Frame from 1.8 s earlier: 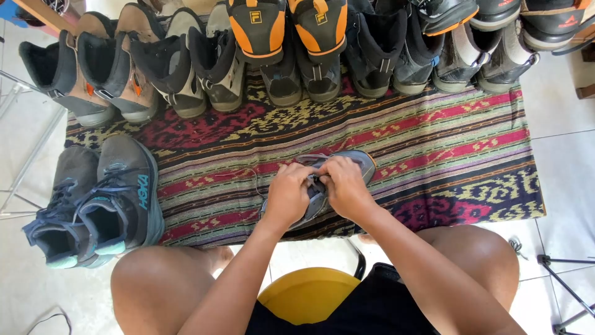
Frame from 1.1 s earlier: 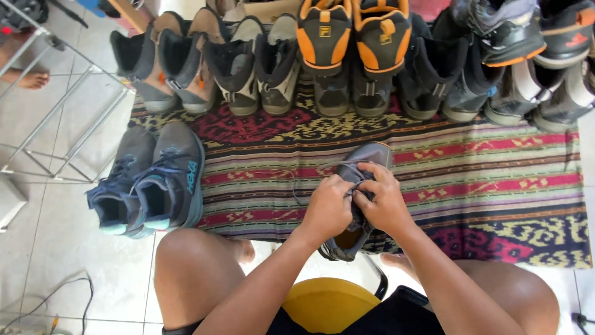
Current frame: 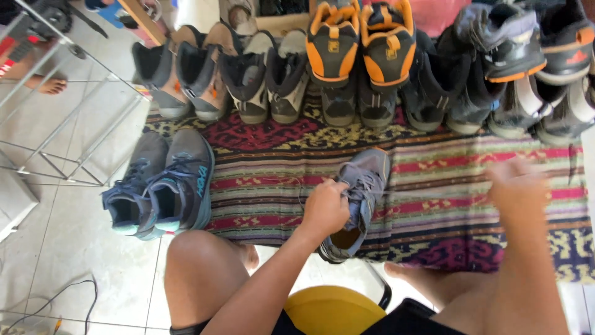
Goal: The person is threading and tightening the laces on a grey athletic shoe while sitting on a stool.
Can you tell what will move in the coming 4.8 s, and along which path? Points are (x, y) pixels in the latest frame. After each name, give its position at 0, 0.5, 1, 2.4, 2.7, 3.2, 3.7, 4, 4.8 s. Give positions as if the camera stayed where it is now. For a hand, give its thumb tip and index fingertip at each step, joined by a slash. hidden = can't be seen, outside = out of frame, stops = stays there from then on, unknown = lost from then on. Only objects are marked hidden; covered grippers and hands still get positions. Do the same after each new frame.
left hand: (345, 197)/(347, 185) (346, 199)/(349, 186) (345, 196)/(350, 183) (340, 189)/(342, 184) (355, 196)/(350, 183) (358, 235)/(355, 205) (354, 205)/(361, 201) (344, 220)/(346, 196) (377, 203)/(383, 200)
right hand: (494, 173)/(495, 184) (356, 202)/(358, 197) (359, 197)/(359, 197) (379, 209)/(377, 197) (376, 211)/(374, 192) (373, 209)/(374, 196) (369, 214)/(374, 199) (369, 210)/(376, 200) (380, 206)/(374, 209)

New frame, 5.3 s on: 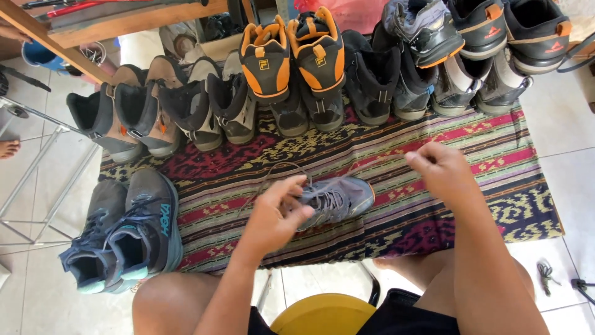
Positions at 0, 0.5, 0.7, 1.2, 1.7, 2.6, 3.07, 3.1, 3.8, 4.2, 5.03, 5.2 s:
left hand: (313, 213)/(305, 178) (295, 204)/(284, 179) (300, 203)/(295, 179) (309, 199)/(300, 176) (308, 199)/(302, 177) (310, 200)/(301, 178) (311, 200)/(302, 180) (311, 201)/(302, 180) (314, 206)/(300, 178) (313, 205)/(302, 179) stops
right hand: (409, 158)/(411, 164) (348, 203)/(347, 207) (336, 207)/(328, 202) (329, 204)/(324, 208) (331, 197)/(327, 203) (326, 198)/(323, 204) (327, 203)/(318, 205) (328, 204)/(318, 205) (327, 199)/(321, 207) (329, 198)/(325, 205) (325, 200)/(318, 203) (324, 199)/(319, 204)

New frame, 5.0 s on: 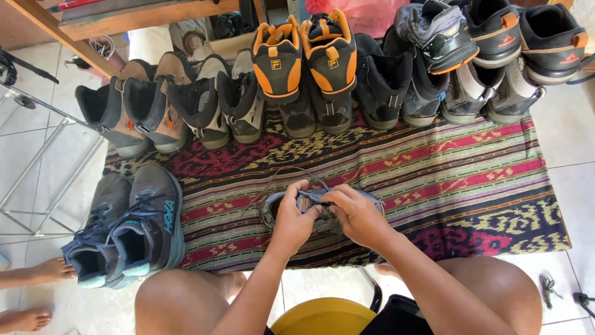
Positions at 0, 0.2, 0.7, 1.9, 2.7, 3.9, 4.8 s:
left hand: (322, 205)/(309, 181) (319, 205)/(307, 181) (316, 206)/(302, 183) (322, 204)/(291, 176) (323, 205)/(299, 179) (314, 198)/(301, 181) (328, 209)/(327, 182)
right hand: (333, 203)/(325, 206) (331, 202)/(326, 207) (331, 210)/(327, 210) (331, 205)/(332, 207) (331, 213)/(333, 203) (344, 258)/(342, 267) (338, 202)/(335, 206)

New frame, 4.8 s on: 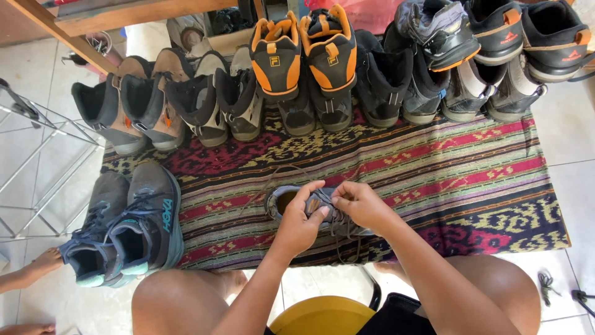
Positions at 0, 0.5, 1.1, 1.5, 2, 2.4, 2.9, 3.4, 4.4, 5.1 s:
grey athletic shoe with laces: (322, 207) (322, 206) (323, 202) (320, 194) (319, 197) (320, 197) (321, 200) (320, 199) (321, 197) (327, 215)
left hand: (326, 207)/(325, 180) (331, 218)/(321, 175) (324, 209)/(310, 176) (315, 201)/(300, 174) (320, 200)/(301, 174) (320, 192)/(304, 173) (311, 193)/(300, 172) (339, 210)/(341, 211) (321, 195)/(315, 180) (326, 219)/(328, 216)
right hand: (336, 200)/(333, 204) (336, 200)/(332, 184) (335, 209)/(334, 191) (333, 204)/(334, 200) (425, 151)/(439, 140) (366, 186)/(365, 172) (330, 232)/(323, 234) (346, 212)/(344, 220) (404, 174)/(409, 185) (349, 206)/(342, 204)

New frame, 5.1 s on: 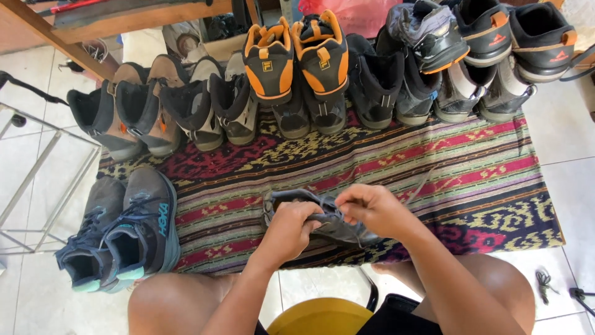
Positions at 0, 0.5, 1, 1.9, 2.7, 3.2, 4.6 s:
grey athletic shoe with laces: (322, 217) (319, 221) (319, 221) (319, 223) (316, 220) (318, 220) (318, 201)
left hand: (321, 221)/(323, 218) (317, 225)/(316, 221) (318, 223)/(317, 223) (320, 223)/(317, 217) (312, 214)/(318, 204) (312, 216)/(318, 203) (309, 210)/(301, 183)
right hand: (344, 208)/(336, 206) (328, 207)/(328, 215) (327, 212)/(332, 221) (321, 213)/(320, 221) (325, 208)/(324, 212) (323, 220)/(321, 217) (318, 210)/(325, 217)

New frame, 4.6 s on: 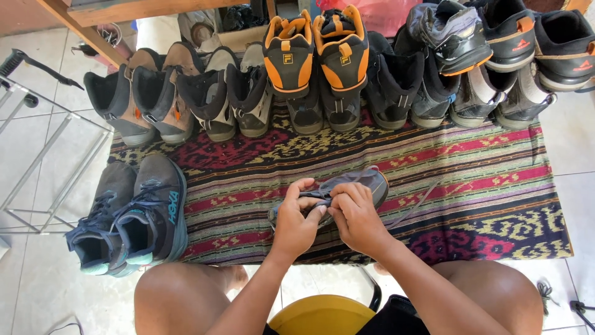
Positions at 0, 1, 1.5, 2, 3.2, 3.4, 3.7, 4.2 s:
grey athletic shoe with laces: (329, 198) (329, 207) (315, 195) (316, 197) (322, 209) (324, 208) (319, 212) (319, 212)
left hand: (320, 206)/(313, 179) (310, 198)/(310, 199) (297, 195)/(297, 192) (296, 199)/(301, 200) (334, 220)/(336, 223) (343, 224)/(339, 218) (350, 216)/(357, 206) (363, 219)/(364, 203)
right hand: (328, 207)/(335, 215) (332, 222)/(336, 225) (395, 228)/(388, 222) (333, 215)/(336, 222) (391, 182)/(387, 184) (421, 162)/(422, 157) (349, 212)/(349, 213) (356, 210)/(368, 219)

